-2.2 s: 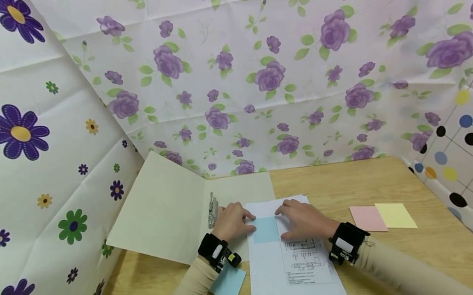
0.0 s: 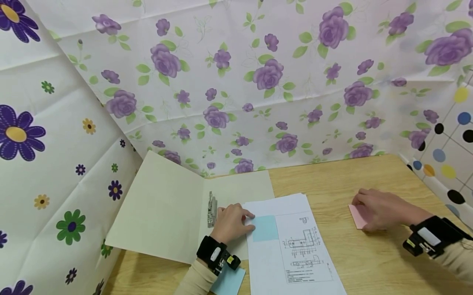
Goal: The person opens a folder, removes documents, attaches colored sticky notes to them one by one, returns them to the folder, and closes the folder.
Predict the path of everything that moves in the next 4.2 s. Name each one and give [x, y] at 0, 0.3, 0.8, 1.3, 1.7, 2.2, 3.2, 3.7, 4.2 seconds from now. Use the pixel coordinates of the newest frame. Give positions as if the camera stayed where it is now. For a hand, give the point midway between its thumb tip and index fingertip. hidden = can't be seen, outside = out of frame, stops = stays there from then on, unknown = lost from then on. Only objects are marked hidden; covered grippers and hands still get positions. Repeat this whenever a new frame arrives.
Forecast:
pink sticky note pad: [358, 216] [361, 210] [358, 216] [354, 194] [324, 185] [293, 190] [293, 192] [294, 194] [296, 254]
left hand: [251, 220] [251, 221] [252, 220] [248, 204] [262, 196] [285, 195] [278, 196] [278, 198] [281, 201]
right hand: [350, 217] [351, 215] [349, 215] [340, 194] [314, 182] [286, 191] [287, 187] [289, 187] [289, 197]

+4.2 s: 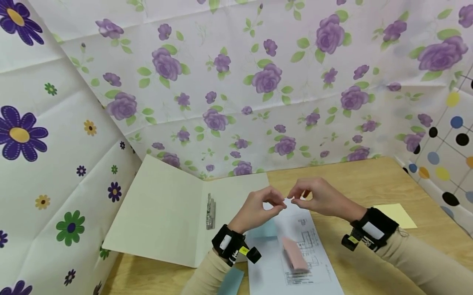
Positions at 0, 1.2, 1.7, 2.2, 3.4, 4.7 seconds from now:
pink sticky note pad: [295, 255] [290, 268] [291, 246] [287, 196] [277, 197] [274, 194]
left hand: [279, 203] [264, 208] [258, 203] [270, 200] [269, 201] [264, 199]
right hand: [288, 198] [287, 264] [290, 240] [288, 193] [276, 187] [283, 183]

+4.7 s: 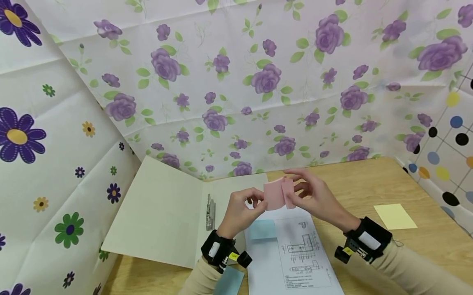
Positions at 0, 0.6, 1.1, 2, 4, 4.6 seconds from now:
pink sticky note pad: [274, 195] [273, 198] [273, 202] [263, 198] [226, 293] [226, 293]
single pink sticky note: [289, 193] [295, 204] [292, 211] [292, 208] [302, 206] [305, 181]
left hand: [263, 200] [259, 200] [257, 200] [245, 200] [211, 273] [251, 193]
right hand: [283, 183] [291, 201] [292, 206] [297, 201] [308, 203] [300, 187]

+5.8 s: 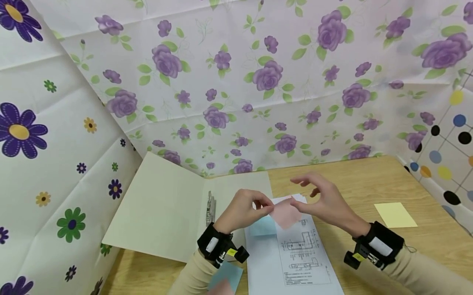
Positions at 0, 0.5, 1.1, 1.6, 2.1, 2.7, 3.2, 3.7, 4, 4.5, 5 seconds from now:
single pink sticky note: [285, 214] [289, 220] [297, 228] [297, 242] stops
left hand: [270, 207] [271, 207] [279, 214] [282, 229] [281, 231] [281, 231] [281, 236] stops
right hand: [287, 191] [290, 203] [298, 214] [301, 230] [300, 232] [298, 233] [292, 238] [295, 241] [300, 236] [295, 213] [291, 214]

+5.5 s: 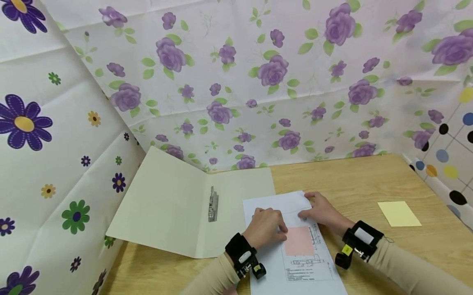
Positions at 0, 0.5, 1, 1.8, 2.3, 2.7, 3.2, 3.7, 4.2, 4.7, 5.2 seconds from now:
single pink sticky note: [299, 241] [299, 241] [318, 235] [345, 232] stops
white sheet with printed diagram: [282, 249] [283, 249] [307, 251] [334, 248] stops
yellow sticky note pad: [399, 214] [399, 214] [399, 214] [399, 214] [399, 214] [399, 214] [386, 212] [385, 210] [362, 189] [309, 190] [303, 196]
left hand: [283, 233] [283, 232] [278, 213] [264, 209] [259, 207] [257, 208] [256, 209] [256, 208] [257, 195] [287, 187] [285, 189]
right hand: [298, 201] [297, 201] [312, 200] [348, 190] [368, 202] [380, 208] [381, 212] [380, 212] [347, 191] [302, 193] [293, 200]

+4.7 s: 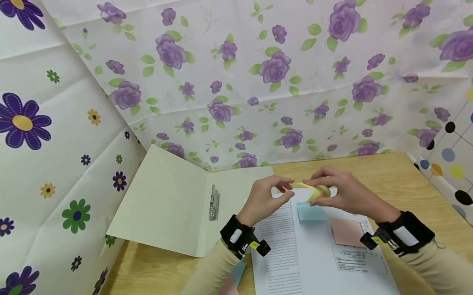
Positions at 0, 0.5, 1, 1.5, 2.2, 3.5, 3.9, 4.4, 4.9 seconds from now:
yellow sticky note pad: [312, 191] [305, 197] [298, 200] [292, 195] [288, 198] [237, 227] [221, 255] [219, 281] [220, 283]
single yellow sticky note: hidden hidden [310, 191] [311, 195] [312, 193] [320, 191] stops
left hand: [288, 187] [286, 189] [281, 189] [275, 190] [271, 196] [219, 222] [206, 246] [209, 270] [210, 271]
right hand: [304, 193] [295, 199] [297, 191] [304, 195] [307, 195] [316, 193] stops

